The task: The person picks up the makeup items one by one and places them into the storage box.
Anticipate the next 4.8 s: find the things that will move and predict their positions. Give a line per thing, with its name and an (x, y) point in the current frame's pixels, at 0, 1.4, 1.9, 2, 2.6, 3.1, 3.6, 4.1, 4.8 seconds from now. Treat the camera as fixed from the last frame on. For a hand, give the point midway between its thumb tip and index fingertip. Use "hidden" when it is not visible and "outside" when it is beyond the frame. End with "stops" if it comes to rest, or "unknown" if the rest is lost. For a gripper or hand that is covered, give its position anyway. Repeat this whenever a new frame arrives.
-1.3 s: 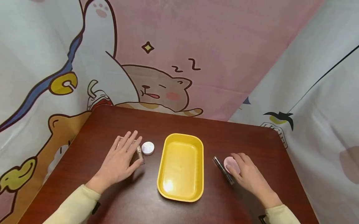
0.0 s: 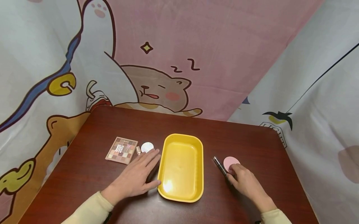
black makeup pen: (223, 170) (222, 170) (221, 168) (220, 166) (217, 158) (211, 154) (204, 151) (197, 148) (189, 147)
left hand: (164, 169) (168, 177) stops
right hand: (234, 174) (231, 180) (233, 178) (232, 177) (227, 166) (221, 160) (214, 156) (208, 152) (200, 151)

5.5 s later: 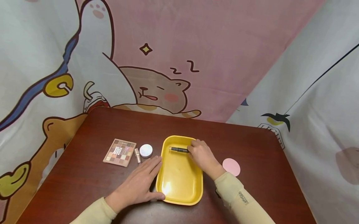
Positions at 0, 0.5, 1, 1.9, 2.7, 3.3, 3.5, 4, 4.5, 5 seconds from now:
right hand: (193, 152) (193, 151) (192, 151) (193, 149) (200, 147) (212, 150) (215, 150) (222, 153) (229, 157) (233, 163)

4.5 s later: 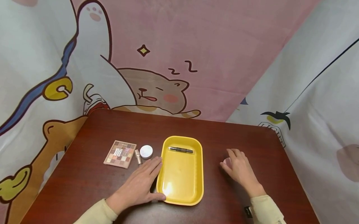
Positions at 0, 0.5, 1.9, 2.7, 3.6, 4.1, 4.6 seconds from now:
round pink compact: (229, 164) (230, 165) (224, 160) (221, 158) (218, 156) (215, 155) (209, 153)
right hand: (229, 156) (233, 162) (228, 159) (225, 157) (222, 155) (219, 155) (212, 154)

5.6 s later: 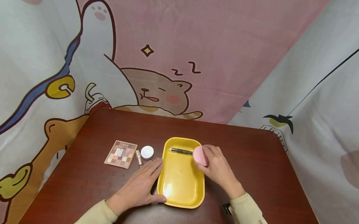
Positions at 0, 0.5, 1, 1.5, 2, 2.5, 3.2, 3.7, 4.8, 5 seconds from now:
round pink compact: (201, 156) (198, 156) (195, 156) (190, 157) (186, 158) (183, 160) (179, 162) (177, 162) (173, 163) (173, 163)
right hand: (202, 156) (200, 156) (197, 156) (192, 157) (188, 158) (185, 161) (181, 162) (180, 164) (175, 165) (175, 165)

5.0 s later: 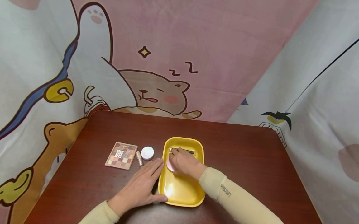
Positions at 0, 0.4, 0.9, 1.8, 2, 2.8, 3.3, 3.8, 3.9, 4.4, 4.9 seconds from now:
right hand: (176, 164) (176, 164) (175, 163) (178, 164) (181, 163) (193, 159) (201, 164) (204, 172) (204, 174) (206, 181) (204, 184)

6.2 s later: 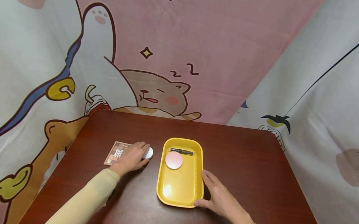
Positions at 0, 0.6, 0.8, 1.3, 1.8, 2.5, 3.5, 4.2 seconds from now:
small round white jar: (148, 152) (148, 151) (149, 150) (158, 151) (167, 152) (178, 157) (189, 161) (193, 163)
left hand: (153, 153) (153, 151) (155, 150) (165, 151) (174, 152) (184, 158) (193, 163) (196, 165)

